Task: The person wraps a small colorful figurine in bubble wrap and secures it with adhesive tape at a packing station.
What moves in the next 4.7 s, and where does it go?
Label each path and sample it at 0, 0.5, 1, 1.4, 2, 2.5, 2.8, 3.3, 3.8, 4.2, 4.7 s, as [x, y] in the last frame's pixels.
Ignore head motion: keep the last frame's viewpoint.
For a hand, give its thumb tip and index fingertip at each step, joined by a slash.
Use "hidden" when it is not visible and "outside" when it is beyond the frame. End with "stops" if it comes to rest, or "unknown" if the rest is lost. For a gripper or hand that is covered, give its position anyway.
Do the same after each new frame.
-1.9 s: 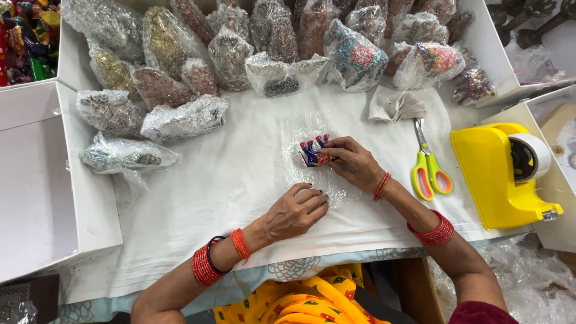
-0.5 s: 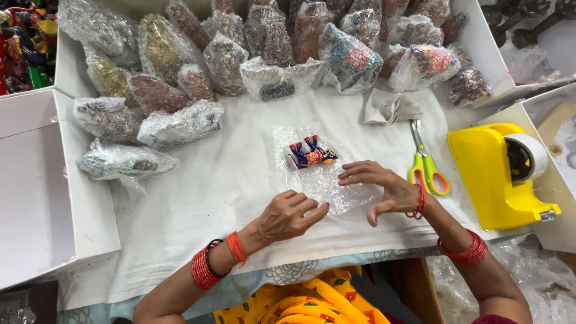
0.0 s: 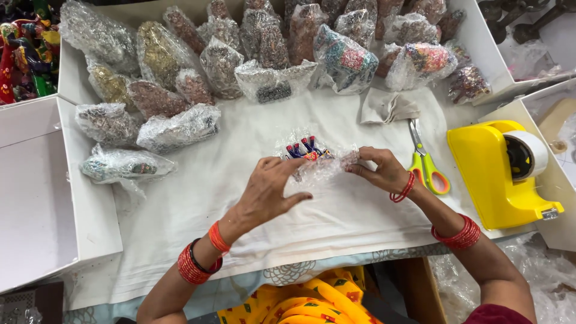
small colorful figurine: [309, 152] [309, 152] [309, 152] [315, 154] [297, 138] [305, 136] [311, 141] [314, 144] [316, 148] [307, 150] [309, 153]
bubble wrap sheet: [317, 162] [308, 151] [306, 152] [302, 148] [303, 133] [312, 129] [321, 150] [317, 155] [314, 160] [312, 154] [312, 146]
left hand: [311, 197]/[305, 162] [287, 154]/[281, 131] [280, 149]/[277, 127] [311, 179]/[311, 156] [296, 144]/[292, 123] [303, 143]/[300, 119] [308, 146]/[307, 126] [306, 156]/[297, 121] [309, 157]/[289, 120] [308, 156]/[283, 111] [295, 144]/[282, 113]
right hand: [350, 171]/[345, 164] [334, 142]/[335, 144] [328, 142]/[340, 109] [336, 139]/[338, 120] [343, 134]/[345, 116] [340, 139]/[337, 133] [344, 140]/[336, 137] [349, 124]/[336, 136] [326, 131]/[324, 131] [335, 113]/[337, 113] [353, 125]/[361, 118]

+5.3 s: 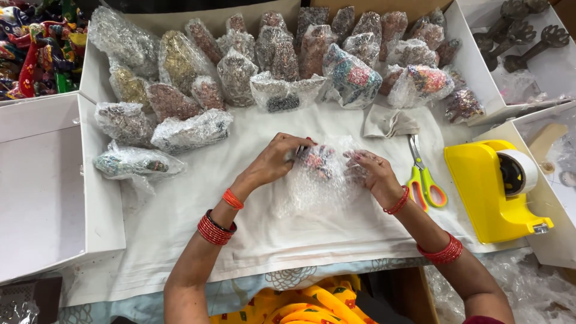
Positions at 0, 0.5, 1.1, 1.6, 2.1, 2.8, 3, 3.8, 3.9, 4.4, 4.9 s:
small colorful figurine: [316, 158] [319, 152] [323, 155] [318, 157] [320, 156] [317, 156] [319, 154] [321, 156] [334, 151] [327, 156] [319, 145]
bubble wrap sheet: [320, 176] [323, 156] [317, 152] [312, 152] [309, 152] [299, 155] [300, 152] [307, 153] [304, 140] [327, 153] [326, 145]
left hand: [291, 163]/[311, 145] [313, 170]/[316, 154] [309, 171]/[315, 155] [308, 172]/[314, 153] [303, 161]/[312, 149] [304, 162]/[315, 150] [305, 166]/[308, 151] [293, 140]/[294, 131] [327, 159]/[330, 144] [328, 166]/[326, 146] [325, 157]/[315, 144]
right hand: [359, 159]/[349, 155] [368, 146]/[371, 140] [359, 139]/[360, 135] [342, 132]/[341, 130] [338, 131]/[339, 122] [332, 153]/[332, 132] [337, 153]/[339, 134] [339, 155]/[337, 138] [339, 155]/[338, 139] [339, 157]/[338, 139] [346, 151]/[353, 125]

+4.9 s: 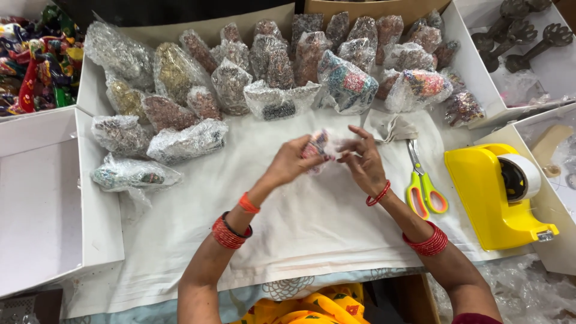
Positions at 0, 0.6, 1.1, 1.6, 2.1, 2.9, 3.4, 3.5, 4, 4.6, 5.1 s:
small colorful figurine: [316, 148] [312, 158] [304, 157] [309, 154] [303, 153] [330, 166] [323, 166] [320, 166] [314, 162] [311, 163] [313, 167]
bubble wrap sheet: [323, 148] [314, 153] [311, 157] [313, 153] [306, 153] [337, 163] [328, 166] [324, 166] [314, 162] [313, 160] [314, 169]
left hand: [323, 160]/[313, 148] [309, 156]/[317, 156] [314, 155]/[312, 145] [316, 162]/[311, 141] [311, 151]/[306, 139] [338, 182]/[333, 153] [335, 179]/[326, 146] [332, 178]/[323, 144] [323, 174]/[318, 138] [313, 176]/[314, 152] [313, 154]/[318, 151]
right hand: [344, 154]/[351, 128] [340, 159]/[329, 146] [334, 165]/[332, 153] [322, 177]/[320, 152] [328, 183]/[313, 180] [345, 157]/[344, 144] [342, 166]/[340, 157] [337, 169]/[334, 159] [330, 174]/[316, 162] [326, 179]/[315, 164] [330, 170]/[317, 160]

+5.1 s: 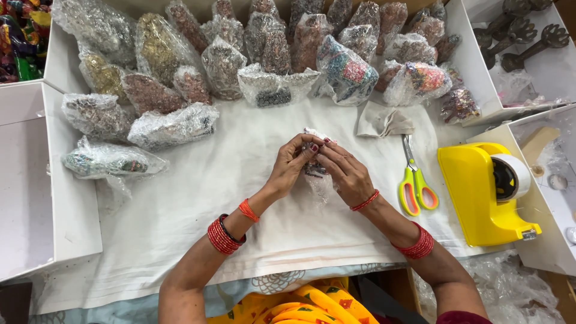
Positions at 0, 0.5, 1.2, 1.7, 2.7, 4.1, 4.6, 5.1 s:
small colorful figurine: [314, 160] [305, 157] [315, 161] [317, 163] [324, 162] [326, 152] [323, 147] [326, 145]
bubble wrap sheet: [315, 162] [307, 163] [316, 165] [319, 158] [326, 158] [326, 149] [323, 145] [324, 143]
left hand: [314, 147]/[320, 144] [301, 138]/[305, 131] [315, 152]/[320, 143] [323, 156]/[327, 150] [323, 159]/[325, 156] [322, 155]/[325, 146] [320, 150]/[291, 114] [323, 151]/[314, 128]
right hand: [331, 164]/[319, 153] [325, 174]/[326, 156] [315, 190]/[317, 183] [323, 170]/[332, 160] [324, 166]/[347, 134] [332, 158]/[328, 153] [324, 167]/[323, 151] [326, 160]/[324, 144]

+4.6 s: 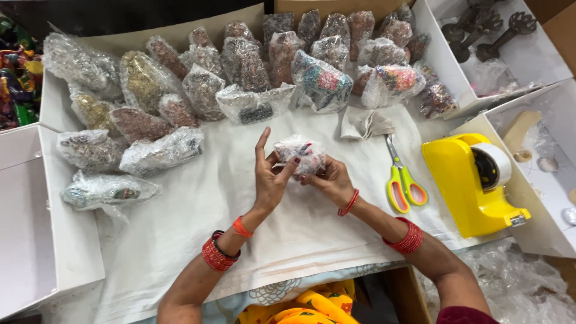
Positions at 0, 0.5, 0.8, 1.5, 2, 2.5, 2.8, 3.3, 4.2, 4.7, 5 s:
small colorful figurine: [301, 157] [305, 154] [308, 158] [301, 159] [308, 150] [305, 146] [308, 154] [310, 175] [308, 172] [307, 171] [304, 169]
bubble wrap sheet: [301, 155] [303, 153] [307, 157] [301, 157] [308, 148] [307, 146] [309, 154] [310, 174] [308, 171] stops
strip of clear adhesive tape: hidden hidden hidden hidden hidden hidden hidden [525, 184] [512, 190] [523, 204] [519, 216]
left hand: [296, 159]/[266, 128] [301, 161]/[291, 139] [304, 167]/[300, 148] [297, 157]/[296, 149] [302, 149]/[296, 141] [306, 151]/[301, 138] [311, 161]/[305, 149] [312, 170]/[308, 161] [308, 167]/[304, 157] stops
right hand: [305, 176]/[304, 160] [306, 168]/[304, 153] [305, 169]/[306, 154] [308, 167]/[303, 155] [311, 157]/[306, 147] [347, 167]/[345, 141] [563, 172]/[559, 163] [533, 203]/[538, 204] [518, 207]/[517, 208] [554, 227]/[548, 230] [554, 245]/[540, 238]

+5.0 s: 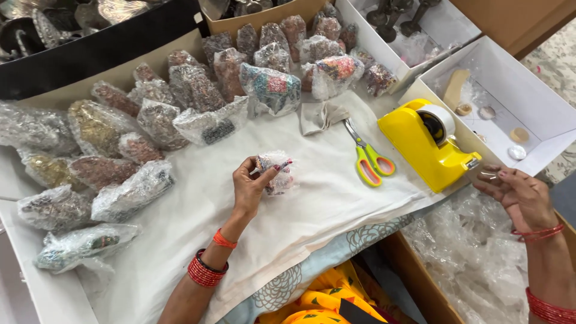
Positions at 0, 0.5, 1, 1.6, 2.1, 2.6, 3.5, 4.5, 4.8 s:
small colorful figurine: [275, 173] [275, 175] [278, 175] [274, 174] [270, 170] [269, 169] [273, 170] [268, 167] [273, 161]
bubble wrap sheet: [275, 172] [276, 174] [278, 174] [275, 172] [271, 168] [268, 166] [272, 165] [268, 162] [274, 158]
strip of clear adhesive tape: [472, 159] [467, 165] [469, 173] [478, 194] [384, 181] [274, 165] hidden hidden hidden
left hand: [276, 168]/[271, 161] [276, 169]/[270, 163] [277, 170]/[272, 163] [272, 169]/[268, 162] [266, 163]/[258, 160] [266, 163]/[258, 162] [259, 159]/[261, 162] [264, 162]/[259, 161] [267, 162]/[261, 158]
right hand: [506, 174]/[493, 172] [476, 182]/[474, 182] [471, 177]/[469, 176] [492, 197]/[489, 202] [322, 190]/[325, 184] [278, 170]/[278, 169] [277, 167]/[279, 170] [275, 174]/[276, 169] [280, 169]/[290, 159]

